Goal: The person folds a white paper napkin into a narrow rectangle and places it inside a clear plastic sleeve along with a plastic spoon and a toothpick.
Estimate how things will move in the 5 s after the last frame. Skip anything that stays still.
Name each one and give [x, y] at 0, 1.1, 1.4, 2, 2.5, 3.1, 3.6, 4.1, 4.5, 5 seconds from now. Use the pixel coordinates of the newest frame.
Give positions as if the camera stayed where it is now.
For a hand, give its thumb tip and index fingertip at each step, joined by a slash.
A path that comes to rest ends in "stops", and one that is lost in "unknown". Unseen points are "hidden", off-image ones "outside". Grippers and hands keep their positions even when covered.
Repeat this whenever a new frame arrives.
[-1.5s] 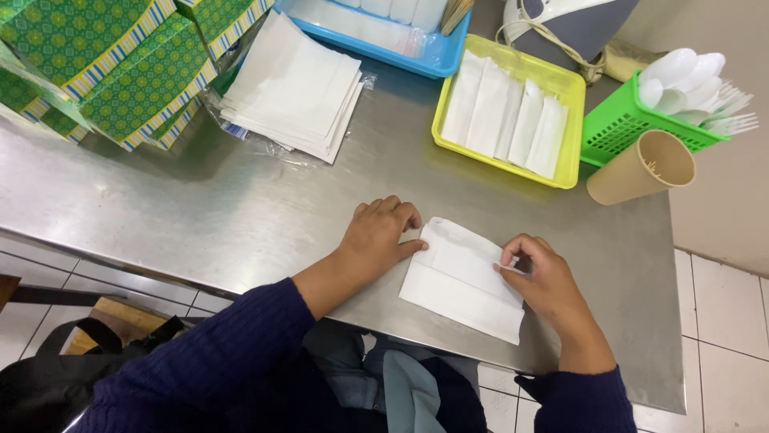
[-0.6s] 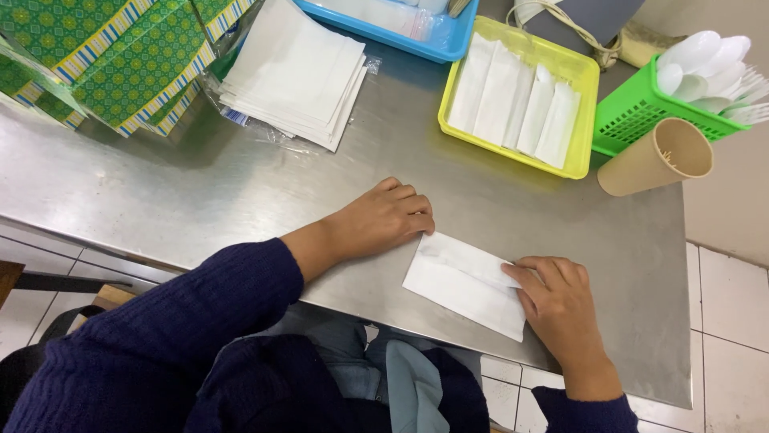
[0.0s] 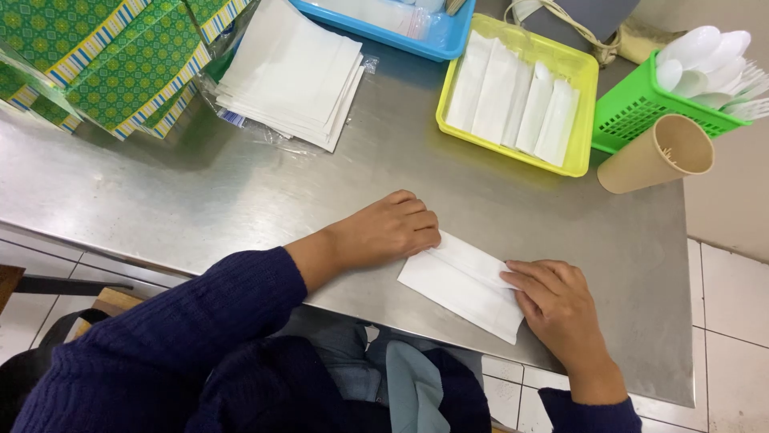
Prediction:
white paper napkin: [465, 284] [451, 284] [453, 271] [466, 280] [450, 292] [444, 305] [468, 344] [473, 328] [464, 330] [464, 329]
left hand: [432, 238]/[428, 240] [449, 264]/[463, 245] [435, 294]/[446, 238] [425, 286]/[441, 235] [422, 264]/[428, 255] [408, 317]/[408, 292] [439, 342]/[462, 327] [445, 365]/[458, 345] [436, 364]/[451, 349] [433, 362]/[447, 345]
right hand: [519, 282]/[504, 276] [459, 277]/[461, 264] [463, 292]/[472, 263] [487, 264]/[492, 259] [481, 304]/[479, 288] [461, 349]/[474, 330] [499, 366]/[499, 345] [480, 331]/[483, 305] [496, 301]/[502, 277] [473, 287]/[481, 245]

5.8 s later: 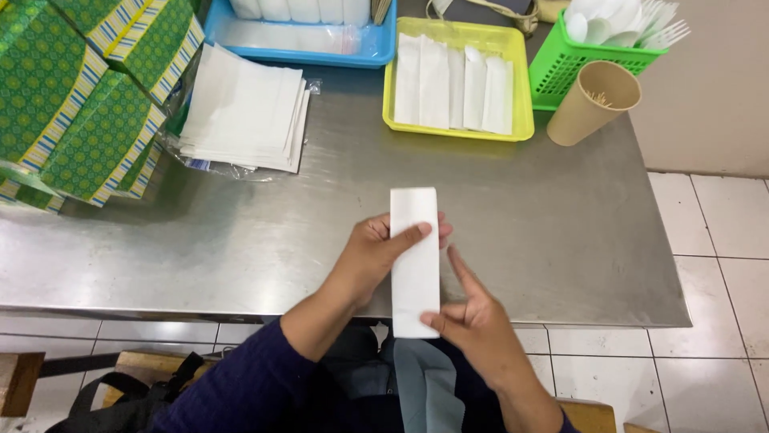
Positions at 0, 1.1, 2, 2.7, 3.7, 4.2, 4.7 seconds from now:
white paper napkin: [415, 262] [419, 260] [431, 254] [430, 264] hidden hidden [503, 225]
clear plastic sleeve: hidden hidden hidden hidden hidden [313, 48] [351, 67]
left hand: [428, 227]/[440, 217] [432, 229]/[439, 232] [431, 240]/[439, 245] [427, 226]/[436, 230] [304, 43]/[317, 30] [301, 29]/[298, 25] [368, 42]/[371, 40]
right hand: [422, 318]/[456, 249] [411, 311]/[424, 262] [420, 303]/[417, 274] [434, 299]/[421, 282] unknown

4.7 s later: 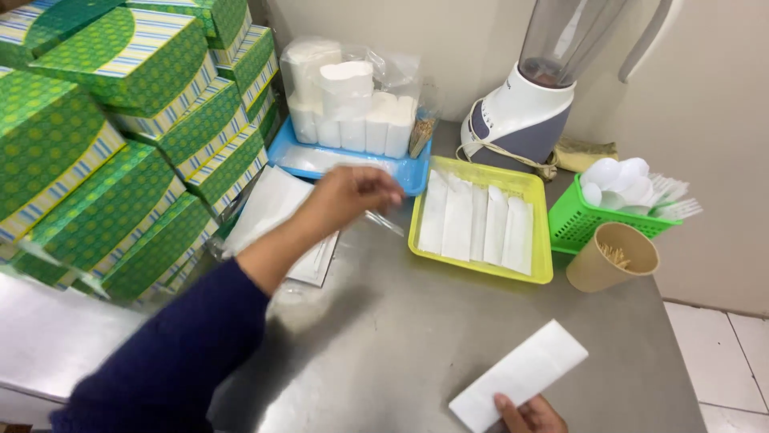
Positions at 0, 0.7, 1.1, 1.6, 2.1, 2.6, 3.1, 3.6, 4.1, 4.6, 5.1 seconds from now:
white paper napkin: [519, 375] [543, 367] [510, 376] [502, 373] [505, 386] [486, 405] [432, 432] [444, 415] [447, 420] [437, 383] [434, 380]
clear plastic sleeve: [380, 216] outside outside outside outside outside outside [444, 415] [450, 416] [439, 377] [435, 376]
left hand: [397, 198]/[400, 197] outside outside outside/[424, 426] outside/[429, 423] outside/[436, 424] [438, 428]/[436, 417] outside/[441, 416] outside/[440, 423] outside outside
right hand: [498, 394]/[498, 388] [516, 396]/[523, 379] [496, 408]/[497, 381] [472, 402]/[480, 377] [473, 407]/[476, 387] [509, 370]/[518, 353] [487, 384]/[484, 374] [503, 395]/[499, 398] [496, 401]/[501, 410] [434, 399]/[449, 363] [424, 384]/[438, 348]

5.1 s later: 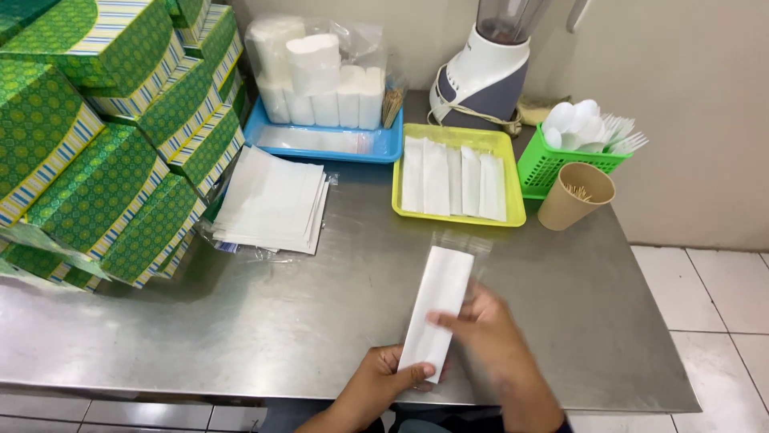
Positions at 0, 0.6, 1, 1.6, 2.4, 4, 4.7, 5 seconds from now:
white paper napkin: [436, 314] [439, 316] [428, 343] [436, 339] [415, 321] [435, 260] [440, 255] [438, 251]
clear plastic sleeve: [437, 310] [440, 311] [430, 338] [439, 333] [416, 316] [437, 256] [441, 251] [440, 248]
left hand: [433, 368]/[441, 365] [435, 372]/[446, 363] [425, 315]/[426, 283] [456, 294]/[456, 295] [414, 272]/[418, 271] [444, 248]/[453, 244] [440, 245]/[454, 239] [437, 244]/[450, 237]
right hand: [429, 316]/[437, 287] [432, 276]/[466, 220] [433, 329]/[459, 268] [440, 323]/[473, 274] [407, 389]/[420, 345] [445, 328]/[444, 329] [452, 321]/[445, 311] [450, 318]/[442, 308]

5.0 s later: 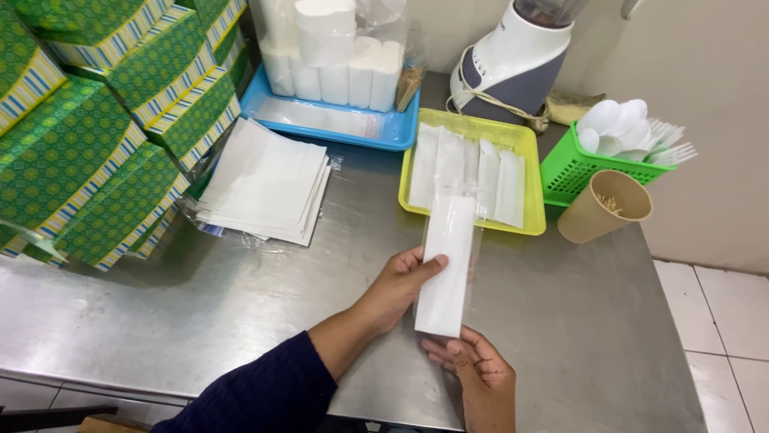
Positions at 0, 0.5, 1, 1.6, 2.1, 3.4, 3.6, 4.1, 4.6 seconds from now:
white paper napkin: [446, 266] [431, 252] [435, 262] [446, 274] [457, 284] [453, 276] [451, 277] [452, 281] [459, 282]
clear plastic sleeve: [448, 262] [432, 250] [438, 260] [448, 271] [459, 281] [455, 274] [454, 275] [454, 279] [462, 280]
white plastic spoon: hidden hidden hidden [602, 124] [555, 139] [461, 250] [461, 249] [462, 253] [471, 256]
white plastic fork: hidden hidden hidden hidden hidden hidden hidden [657, 159] [621, 123]
left hand: [447, 260]/[462, 251] [434, 246]/[447, 242] [439, 256]/[453, 251] [450, 269]/[462, 263] [460, 279]/[474, 278] [455, 271]/[467, 274] [456, 271]/[470, 268] [457, 275]/[470, 273] [465, 281]/[479, 275]
right hand: [452, 342]/[443, 328] [469, 387]/[484, 350] [580, 384]/[577, 377] [615, 104]/[630, 100] [597, 82]/[603, 84] [512, 183]/[488, 196] [595, 164]/[591, 164] [668, 155]/[682, 153] [685, 80]/[701, 79]

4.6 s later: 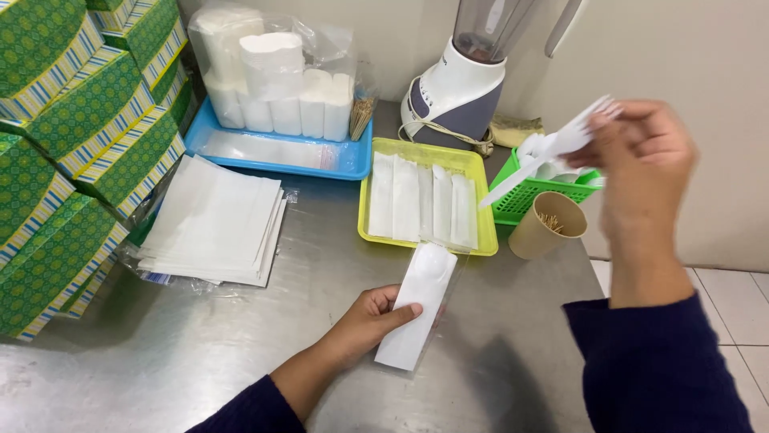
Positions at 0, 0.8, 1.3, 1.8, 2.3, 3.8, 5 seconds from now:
white plastic fork: [547, 152] [473, 221] [434, 288] stops
wooden toothpick: hidden hidden hidden hidden hidden [459, 241] [436, 252]
right hand: [594, 115]/[606, 115] [494, 180]/[495, 168] [485, 231]/[463, 238] [546, 217]/[538, 220] [546, 221]/[541, 219] [471, 219]/[471, 211] [471, 219]/[444, 240]

